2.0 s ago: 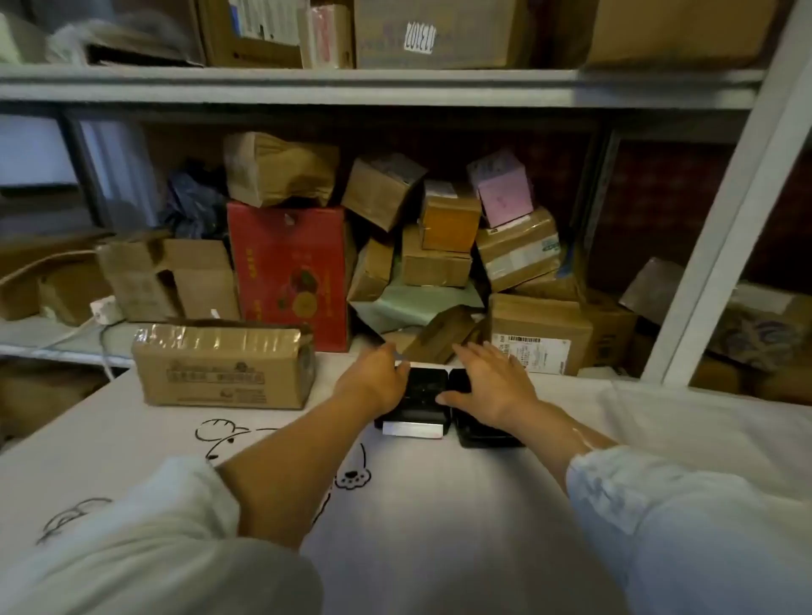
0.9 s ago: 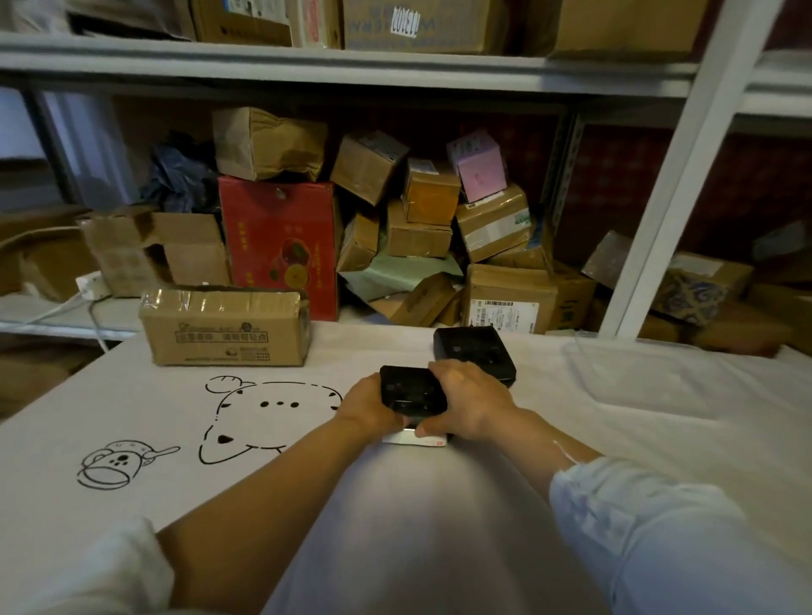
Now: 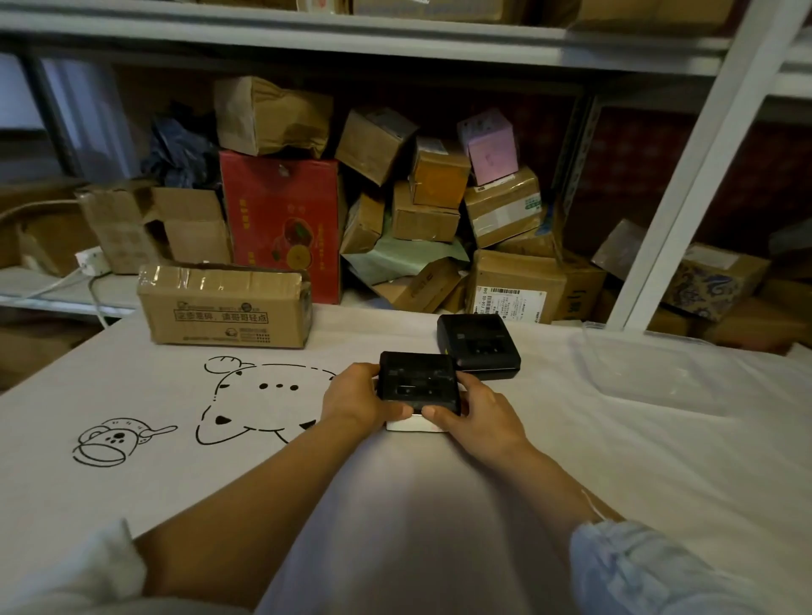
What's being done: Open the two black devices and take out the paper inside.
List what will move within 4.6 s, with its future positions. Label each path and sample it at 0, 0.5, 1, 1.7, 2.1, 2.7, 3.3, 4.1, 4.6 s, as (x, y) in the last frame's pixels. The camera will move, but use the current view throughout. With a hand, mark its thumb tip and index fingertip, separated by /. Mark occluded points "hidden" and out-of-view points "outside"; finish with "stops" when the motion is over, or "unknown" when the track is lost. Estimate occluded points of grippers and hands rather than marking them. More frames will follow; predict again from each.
small black portable printer: (417, 385) (419, 385) (418, 382) (411, 372) (411, 370) (422, 362) stops
larger black portable printer: (478, 345) (478, 345) (478, 345) (478, 345) (477, 340) (498, 380) (500, 382) (512, 384) (511, 385)
white paper stack: (414, 425) (416, 425) (419, 403) stops
left hand: (411, 408)/(385, 369) (413, 405)/(394, 371) (411, 381)/(387, 353) (402, 310)/(378, 332) (396, 302)/(379, 322) (476, 379)/(479, 344) (498, 413)/(470, 375) (514, 407)/(486, 372) (507, 406)/(483, 369)
right hand: (422, 402)/(444, 369) (421, 407)/(442, 375) (424, 379)/(444, 369) (440, 345)/(444, 356) (447, 358)/(486, 321) (474, 394)/(519, 351) (499, 410)/(528, 373) (516, 414)/(529, 387) (516, 412)/(534, 358)

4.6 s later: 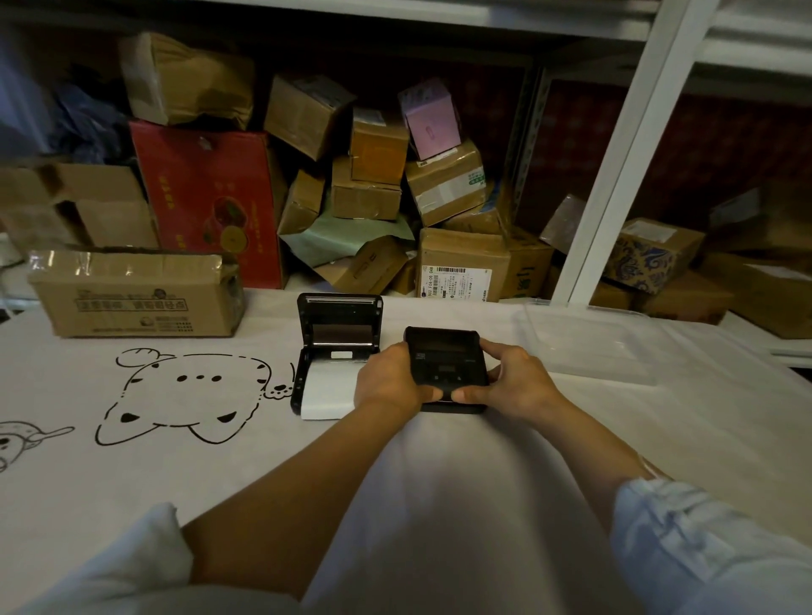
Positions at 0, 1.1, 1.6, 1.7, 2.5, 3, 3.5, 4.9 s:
larger black portable printer: (447, 365) (445, 364) (447, 362) (447, 361) (451, 347) (442, 338) stops
white paper stack: (329, 389) (329, 389) (329, 389) (329, 389) (329, 389) (329, 389) (336, 396) (593, 318)
left hand: (439, 388)/(418, 350) (427, 389)/(421, 336) (441, 336)/(418, 327) (441, 320)/(420, 317) (457, 308)/(462, 248) (467, 399)/(467, 349) (359, 404)/(365, 363) (534, 335)/(553, 322)
right hand: (449, 393)/(470, 337) (452, 392)/(466, 338) (463, 385)/(473, 361) (462, 390)/(473, 364) (541, 356)/(536, 336) (541, 357)/(547, 339) (378, 365)/(374, 351) (604, 322)/(613, 330)

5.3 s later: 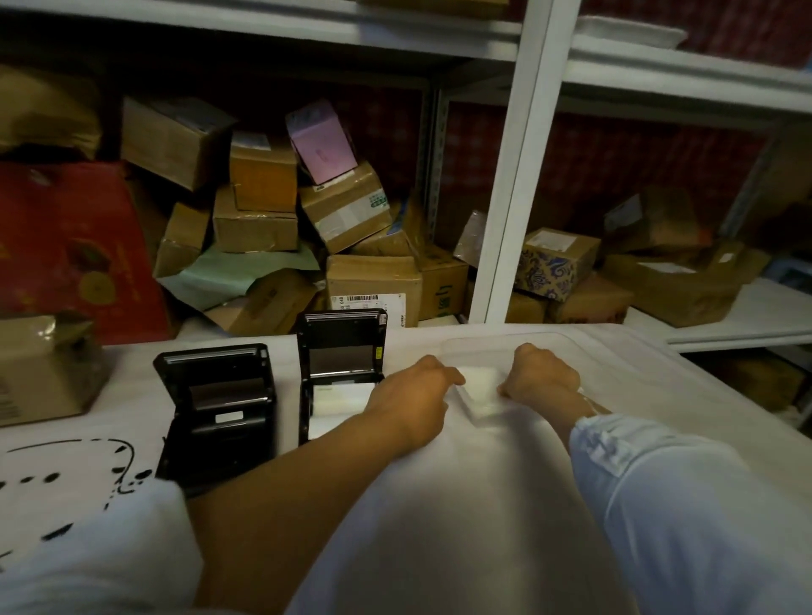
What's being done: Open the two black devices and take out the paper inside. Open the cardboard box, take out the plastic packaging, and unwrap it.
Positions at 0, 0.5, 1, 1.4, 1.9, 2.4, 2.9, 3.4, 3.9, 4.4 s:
white paper stack: (482, 391) (488, 396) (495, 403) stops
white paper stack: (337, 407) (337, 407) (332, 422) (336, 421) (328, 403) (396, 357) (492, 353) (482, 381) (496, 379) (496, 379)
left hand: (445, 396)/(463, 371) (399, 385)/(426, 364) (324, 426)/(350, 403) (337, 449)/(347, 394) (328, 380)/(341, 378) (382, 376)/(378, 353) (455, 382)/(473, 368) (451, 385)/(467, 377) (349, 396)/(366, 373) (242, 469)/(247, 420)
right hand: (505, 382)/(520, 361) (480, 372)/(487, 362) (343, 393)/(391, 405) (360, 401)/(393, 401) (349, 376)/(357, 391) (426, 356)/(434, 341) (521, 350)/(522, 335) (492, 394)/(507, 369) (399, 360)/(400, 357) (278, 404)/(319, 367)

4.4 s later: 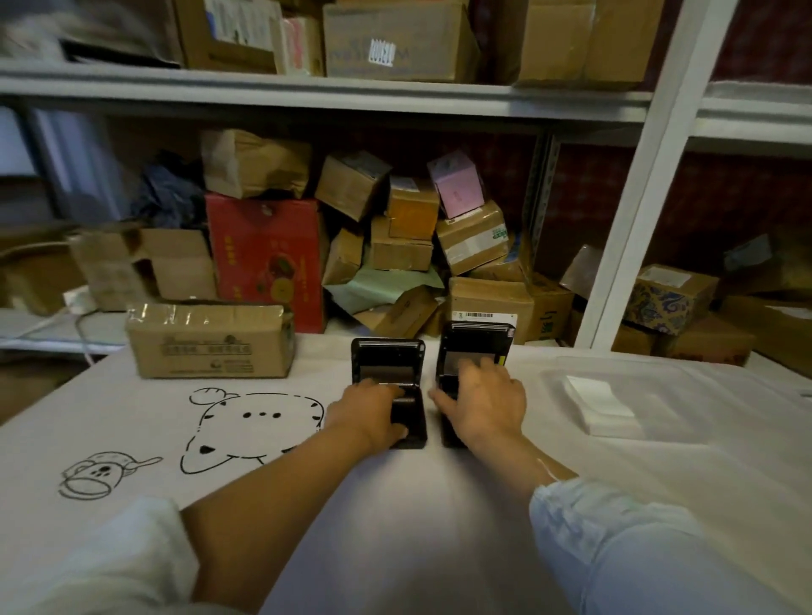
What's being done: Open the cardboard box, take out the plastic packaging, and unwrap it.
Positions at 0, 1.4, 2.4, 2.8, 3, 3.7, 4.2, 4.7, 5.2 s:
printed cardboard box: (211, 340) (232, 370) (208, 421) (197, 424) (206, 421) (201, 408) (217, 398) (245, 374) (236, 372)
white plastic packet: hidden hidden hidden (128, 384) (128, 384) (128, 384) (136, 382) (171, 327) (174, 319)
left hand: (405, 430)/(404, 396) (220, 360)/(239, 338) (200, 406)/(217, 376) (199, 410)/(188, 421) (183, 445)/(187, 434) (164, 431)/(153, 347) (177, 431)/(175, 338) (218, 394)/(210, 320) (231, 359)/(223, 326)
right hand: (432, 386)/(460, 363) (248, 368)/(263, 335) (228, 355)/(251, 371) (196, 412)/(216, 394) (196, 428)/(216, 394) (169, 413)/(203, 346) (220, 391)/(223, 371) (256, 325)/(246, 329) (248, 315)/(234, 314)

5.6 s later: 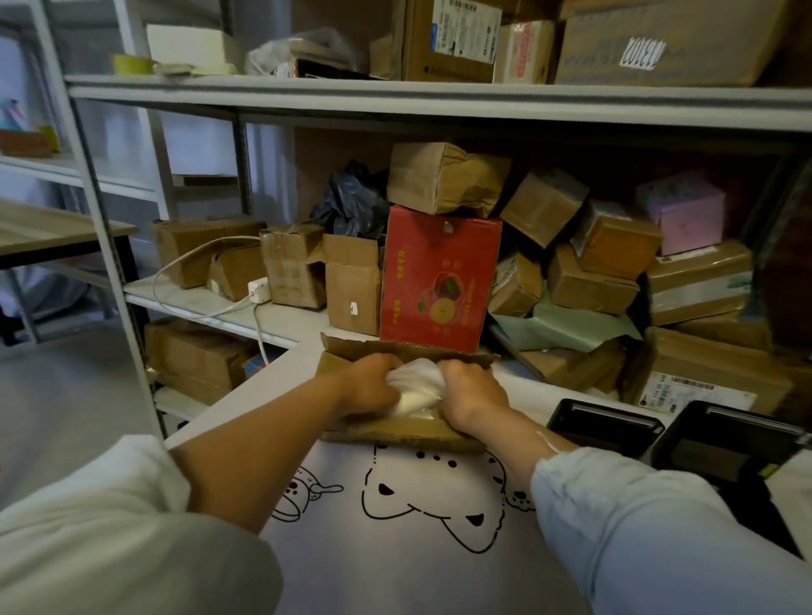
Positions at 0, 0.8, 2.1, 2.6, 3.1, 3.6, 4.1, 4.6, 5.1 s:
printed cardboard box: (406, 399) (406, 399) (422, 376) stops
white plastic packet: (416, 380) (422, 371) (429, 297) (469, 450) (429, 451) (473, 492) (422, 587) stops
clear zip bag with paper roll: (414, 404) hidden (424, 377) (483, 583) outside outside outside outside outside
left hand: (400, 395)/(406, 377) (413, 398)/(404, 369) (399, 345)/(380, 305) (424, 475)/(402, 422) (412, 465)/(372, 429) (465, 470)/(436, 417) (513, 459)/(500, 398) (510, 443)/(514, 438) (507, 388)/(466, 403)
right hand: (442, 397)/(434, 377) (410, 409)/(421, 368) (433, 408)/(445, 364) (478, 502)/(466, 466) (444, 527)/(475, 486) (501, 511)/(501, 511) (574, 437)/(554, 439) (557, 450)/(565, 451) (531, 425)/(540, 455)

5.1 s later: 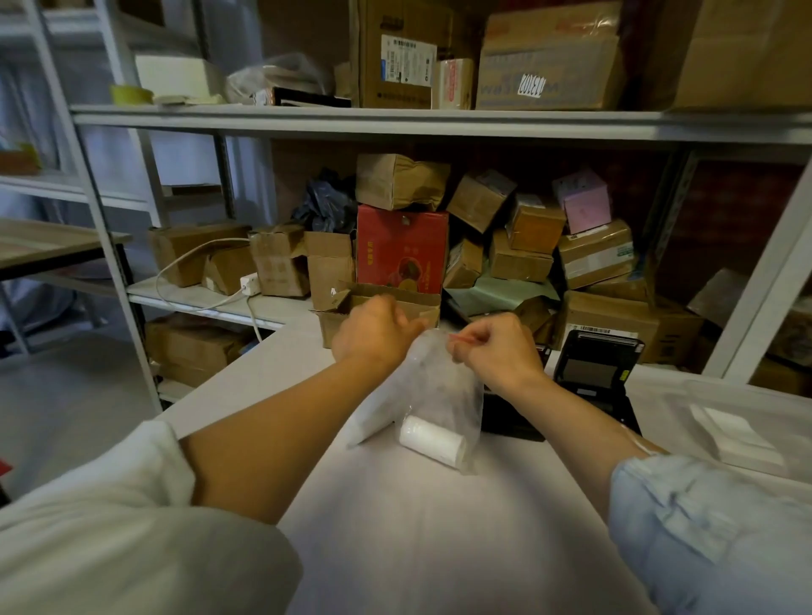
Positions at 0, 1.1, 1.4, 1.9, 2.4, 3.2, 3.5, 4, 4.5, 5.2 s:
clear zip bag with paper roll: (439, 416) (437, 421) (436, 425) (432, 424) (430, 424) (431, 421) (430, 421) (430, 435) (423, 424) (419, 415)
left hand: (429, 317)/(404, 329) (449, 345)/(451, 365) (451, 349)/(451, 369) (434, 340)/(440, 347) (431, 355)/(430, 366) (428, 352)/(421, 362) (406, 362)/(419, 361) (423, 377)/(424, 393) (424, 363)/(419, 382) (389, 397)/(400, 392)
right hand: (445, 339)/(446, 352) (444, 364)/(440, 364) (447, 365)/(447, 367) (439, 346)/(439, 362) (434, 363)/(428, 369) (422, 355)/(421, 357) (462, 374)/(447, 379) (455, 385)/(450, 366) (410, 388)/(411, 389) (429, 400)/(428, 394)

